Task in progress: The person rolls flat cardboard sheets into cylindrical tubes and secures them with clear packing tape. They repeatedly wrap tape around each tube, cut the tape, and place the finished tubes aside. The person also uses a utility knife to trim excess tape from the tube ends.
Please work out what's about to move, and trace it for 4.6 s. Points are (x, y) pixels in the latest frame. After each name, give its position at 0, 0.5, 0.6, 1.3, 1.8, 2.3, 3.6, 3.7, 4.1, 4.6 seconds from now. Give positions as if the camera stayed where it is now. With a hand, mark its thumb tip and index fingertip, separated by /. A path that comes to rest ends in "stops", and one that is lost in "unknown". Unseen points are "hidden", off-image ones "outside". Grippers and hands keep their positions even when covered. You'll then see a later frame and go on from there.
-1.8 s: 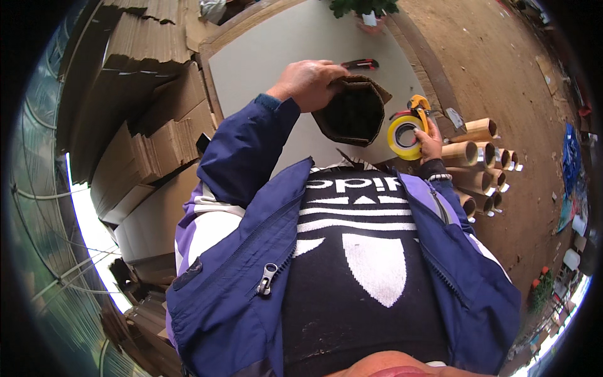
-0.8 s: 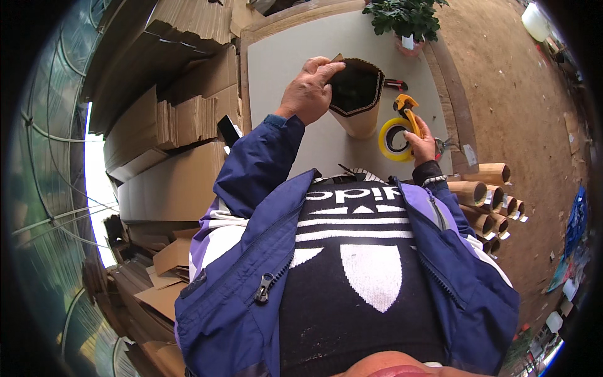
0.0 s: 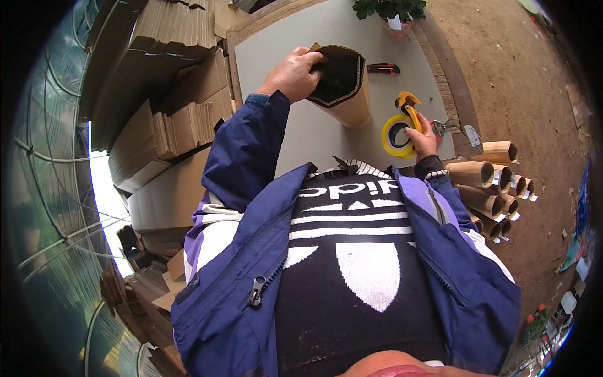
cardboard tube wrapped around a potted plant: (341, 89) (339, 90) (338, 89) (287, 123) (303, 110) (353, 103) (298, 138) (302, 142) (308, 136) (298, 140)
yellow tape dispenser with tape roll: (401, 130) (406, 128) (406, 128) (426, 120) (435, 88) (425, 91) stops
left hand: (317, 72)/(322, 56) (322, 53)/(320, 42) (318, 53)/(318, 43) (223, 119)/(225, 106) (248, 104)/(253, 86) (330, 74)/(338, 67) (242, 143)/(244, 132) (245, 147)/(246, 138) (275, 146)/(270, 136) (301, 135)/(296, 128)
right hand: (406, 129)/(416, 113) (411, 127)/(421, 111) (411, 127)/(421, 111) (433, 119)/(444, 113) (441, 88)/(442, 86) (423, 83)/(425, 67) (372, 130)/(380, 121) (364, 133)/(373, 121) (364, 150)/(369, 141) (388, 84)/(390, 73)

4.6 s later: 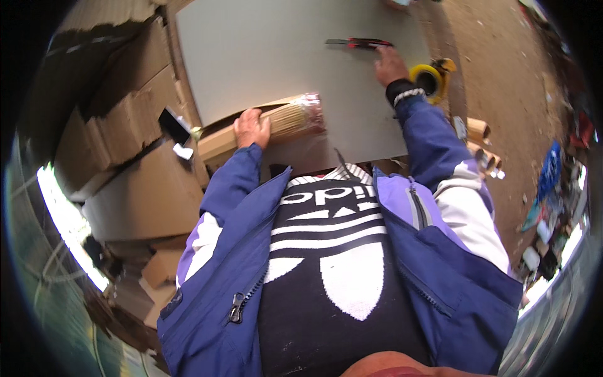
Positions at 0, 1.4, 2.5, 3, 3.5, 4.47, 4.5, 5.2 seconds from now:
cardboard tube wrapped around a potted plant: (264, 126) (257, 131) (260, 140) (260, 141) (260, 143) (261, 144) (260, 142) (265, 132)
red and black utility knife: (363, 43) (307, 106) (358, 84) (342, 91) (327, 102) (293, 103) (290, 100) (328, 96)
left hand: (268, 120)/(260, 111) (277, 115)/(274, 104) (284, 134)/(271, 110) (285, 139)/(270, 114) (284, 140)/(269, 116) (288, 144)/(283, 121) (289, 142)/(285, 121) (292, 118)/(288, 102)
right hand: (375, 60)/(378, 47) (327, 115)/(309, 104) (377, 80)/(361, 78) (359, 87)/(345, 86) (343, 94)/(329, 95) (303, 111)/(301, 100) (298, 108)/(299, 101) (341, 92)/(334, 90)

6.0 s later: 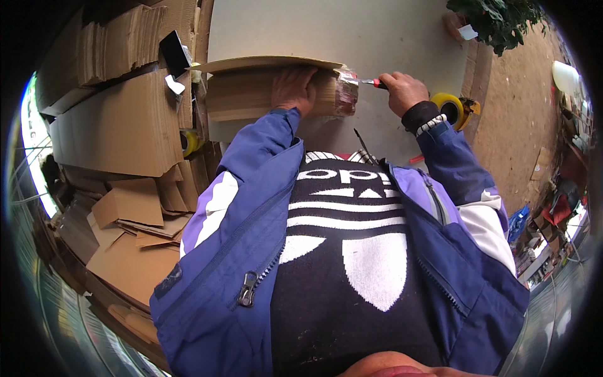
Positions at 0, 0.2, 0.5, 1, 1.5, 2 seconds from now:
cardboard tube wrapped around a potted plant: (273, 90) (275, 91) (275, 92) (277, 93) (276, 97) (285, 73)
red and black utility knife: (377, 83) (361, 78) (383, 71) (363, 80) (366, 52) (387, 46)
left hand: (310, 85)/(313, 68) (309, 88)/(314, 68) (309, 93)/(312, 69) (313, 101)/(318, 85) (314, 110)/(317, 95) (327, 88)/(331, 69)
right hand: (393, 88)/(384, 84) (377, 79)/(368, 76) (396, 73)/(387, 70) (376, 82)/(368, 79) (351, 68)/(354, 53) (372, 54)/(374, 52)

